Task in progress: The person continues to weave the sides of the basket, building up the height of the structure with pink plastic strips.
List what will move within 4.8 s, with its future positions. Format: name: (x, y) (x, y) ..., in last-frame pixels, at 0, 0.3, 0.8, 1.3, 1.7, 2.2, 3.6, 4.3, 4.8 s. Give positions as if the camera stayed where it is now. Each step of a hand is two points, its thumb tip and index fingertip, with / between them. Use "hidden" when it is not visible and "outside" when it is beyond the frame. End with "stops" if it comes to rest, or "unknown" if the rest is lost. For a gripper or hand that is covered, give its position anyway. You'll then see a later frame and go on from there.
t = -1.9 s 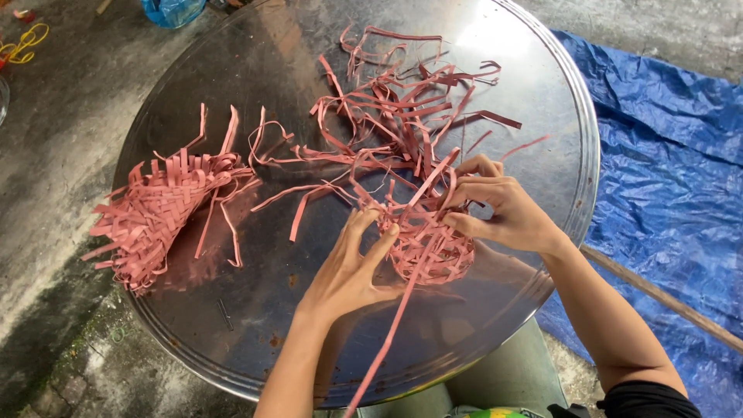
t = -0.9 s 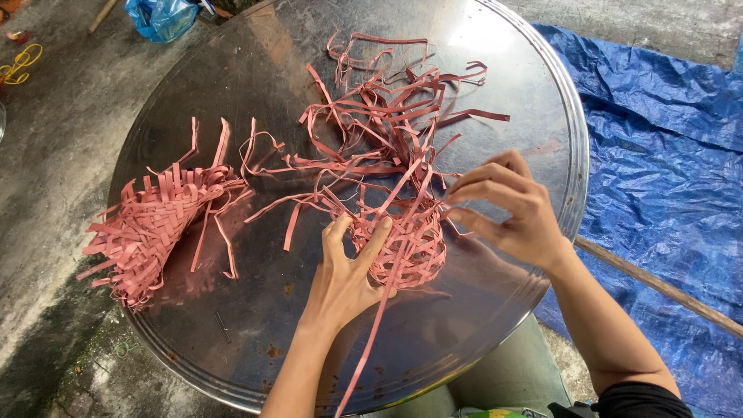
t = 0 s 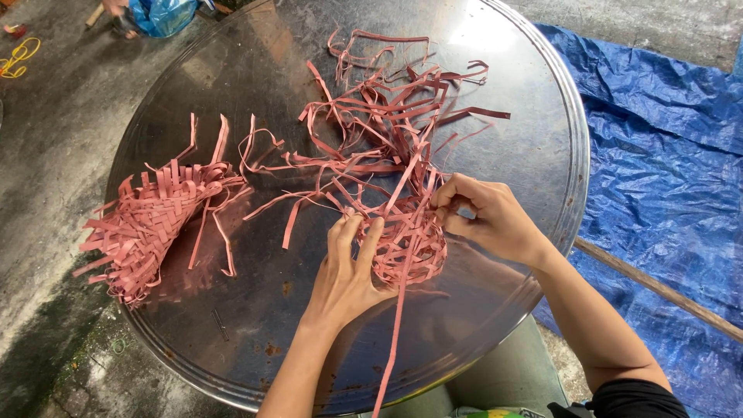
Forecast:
left hand: (392, 275)/(381, 220) (392, 273)/(391, 223) (389, 273)/(385, 224) (409, 280)/(370, 217) (393, 276)/(378, 219) (392, 275)/(380, 222) (418, 287)/(375, 246) (413, 275)/(378, 217) (409, 279)/(377, 221)
right hand: (445, 215)/(443, 212) (438, 211)/(437, 208) (444, 207)/(445, 209) (442, 203)/(445, 207) (438, 205)/(440, 206) (437, 204)/(439, 202) (405, 224)/(396, 212) (411, 223)/(409, 213) (423, 221)/(405, 227)

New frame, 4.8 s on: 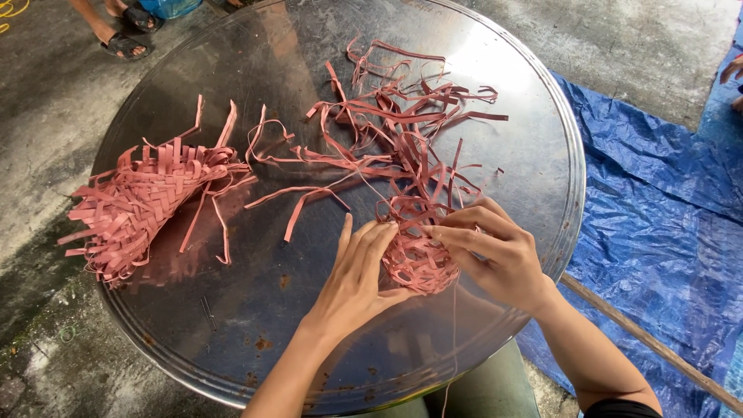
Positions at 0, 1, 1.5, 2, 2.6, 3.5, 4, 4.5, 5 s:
pink open-weave basket: (420, 250) (424, 260) (425, 262) (423, 261) (422, 264) (423, 267) (425, 262) (428, 249) (426, 249)
left hand: (417, 288)/(397, 228) (417, 295)/(413, 239) (419, 293)/(415, 260) (420, 294)/(415, 261) (424, 296)/(415, 268) (428, 312)/(415, 267) (422, 308)/(415, 266) (422, 303)/(408, 249) (427, 298)/(409, 233)
right hand: (447, 232)/(431, 236) (425, 240)/(427, 245) (432, 247)/(428, 254) (438, 245)/(426, 252) (425, 249)/(416, 255) (428, 257)/(419, 257) (440, 257)/(426, 255) (467, 255)/(463, 221) (445, 254)/(450, 247)

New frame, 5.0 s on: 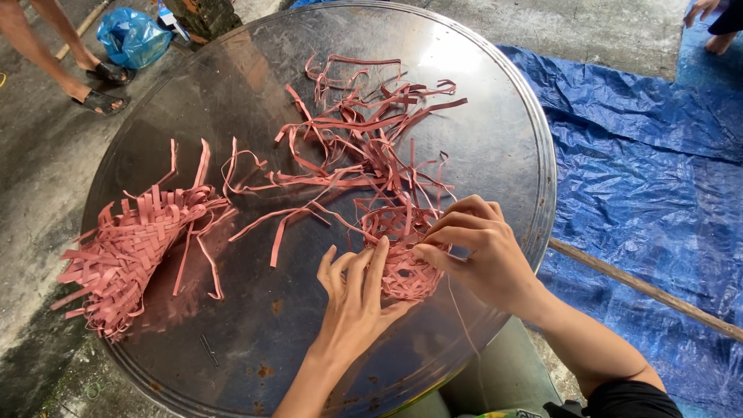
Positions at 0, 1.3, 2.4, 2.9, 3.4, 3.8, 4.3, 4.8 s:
pink open-weave basket: (403, 255) (403, 252) (406, 258) (412, 255) (424, 236) (446, 256) (384, 271) (353, 256)
left hand: (416, 302)/(383, 243) (419, 298)/(382, 246) (424, 302)/(387, 249) (427, 325)/(356, 245) (387, 340)/(339, 231) (388, 331)/(381, 230) (380, 335)/(325, 232) (361, 328)/(298, 231)
right hand: (418, 258)/(423, 251) (431, 256)/(425, 240) (409, 267)/(409, 253) (433, 247)/(440, 246) (452, 235)/(458, 224) (482, 276)/(489, 265) (434, 347)/(434, 287) (356, 232)/(353, 180)

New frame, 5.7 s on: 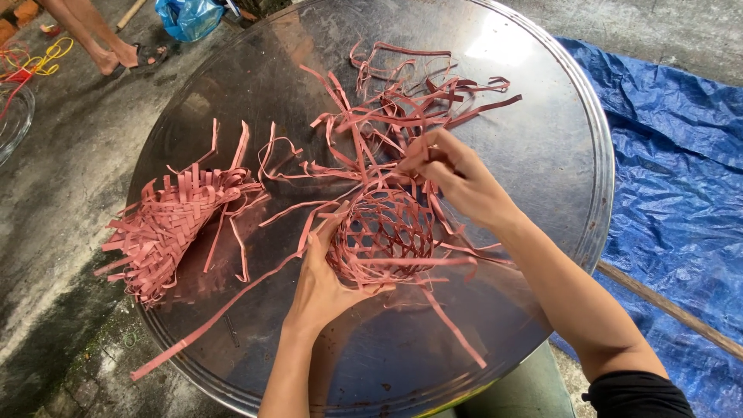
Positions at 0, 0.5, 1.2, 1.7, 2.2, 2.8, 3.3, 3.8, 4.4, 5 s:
pink open-weave basket: (382, 238) (392, 251) (366, 235) (380, 235) (385, 239) (389, 236) (390, 247) (386, 249) (406, 247) (386, 241)
left hand: (384, 294)/(337, 220) (395, 308)/(324, 214) (369, 255)/(288, 201) (391, 254)/(307, 213) (412, 271)/(364, 215) (426, 289)/(374, 213) (355, 250)/(357, 226) (320, 247)/(322, 225) (351, 258)/(314, 224) (349, 244)/(346, 236)
right hand: (420, 166)/(401, 155) (389, 199)/(395, 188) (419, 186)/(414, 166) (384, 207)/(395, 215) (382, 218)/(379, 218) (391, 219)/(393, 212) (397, 235)/(397, 228) (406, 230)/(405, 226) (441, 201)/(429, 197) (407, 188)/(411, 183)

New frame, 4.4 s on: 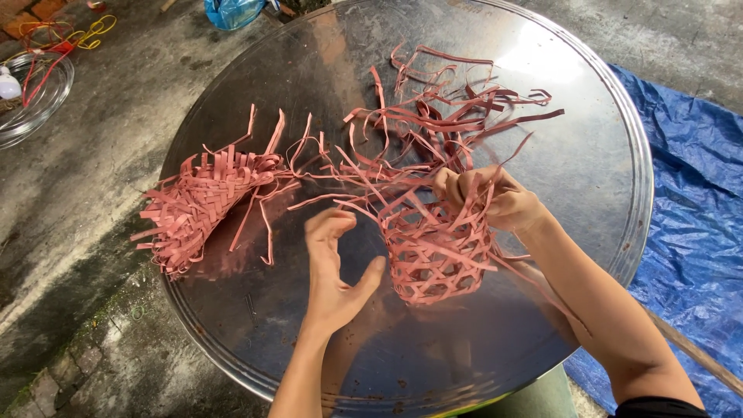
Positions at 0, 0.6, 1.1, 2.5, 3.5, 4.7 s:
pink open-weave basket: (437, 252) (417, 244) (426, 245) (431, 262) (425, 270) (429, 274)
left hand: (381, 256)/(349, 219) (379, 243)/(377, 234) (391, 244)/(390, 233) (411, 256)/(398, 243) (409, 251)/(401, 246) (425, 272)/(411, 237)
right hand: (477, 210)/(465, 205) (445, 194)/(448, 190) (488, 190)/(508, 194) (434, 233)/(436, 217) (427, 253)/(427, 265) (436, 253)/(423, 255)

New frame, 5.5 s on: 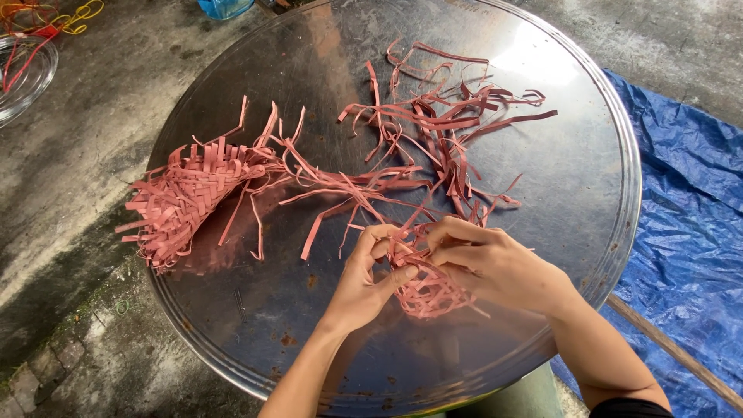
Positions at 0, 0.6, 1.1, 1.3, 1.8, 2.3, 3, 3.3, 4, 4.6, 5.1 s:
pink open-weave basket: (430, 276) (437, 270) (438, 266) (433, 264) (430, 263) (419, 253) (415, 241) (415, 248) (416, 253) stops
left hand: (420, 273)/(405, 236) (411, 266)/(407, 247) (414, 272)/(405, 238) (405, 267)/(400, 244) (392, 261)/(388, 243) (426, 276)/(385, 206) (423, 273)/(390, 213) (411, 265)/(402, 237) (412, 273)/(406, 228) (414, 281)/(405, 225) (413, 285)/(411, 232)
right hand: (438, 261)/(434, 271) (441, 254)/(442, 241) (431, 262)/(442, 258) (452, 251)/(447, 235) (438, 219)/(448, 209) (432, 221)/(432, 222) (429, 252)/(431, 244) (427, 262)/(427, 259) (426, 237)/(429, 238) (415, 253)/(420, 252) (418, 258)/(427, 262)

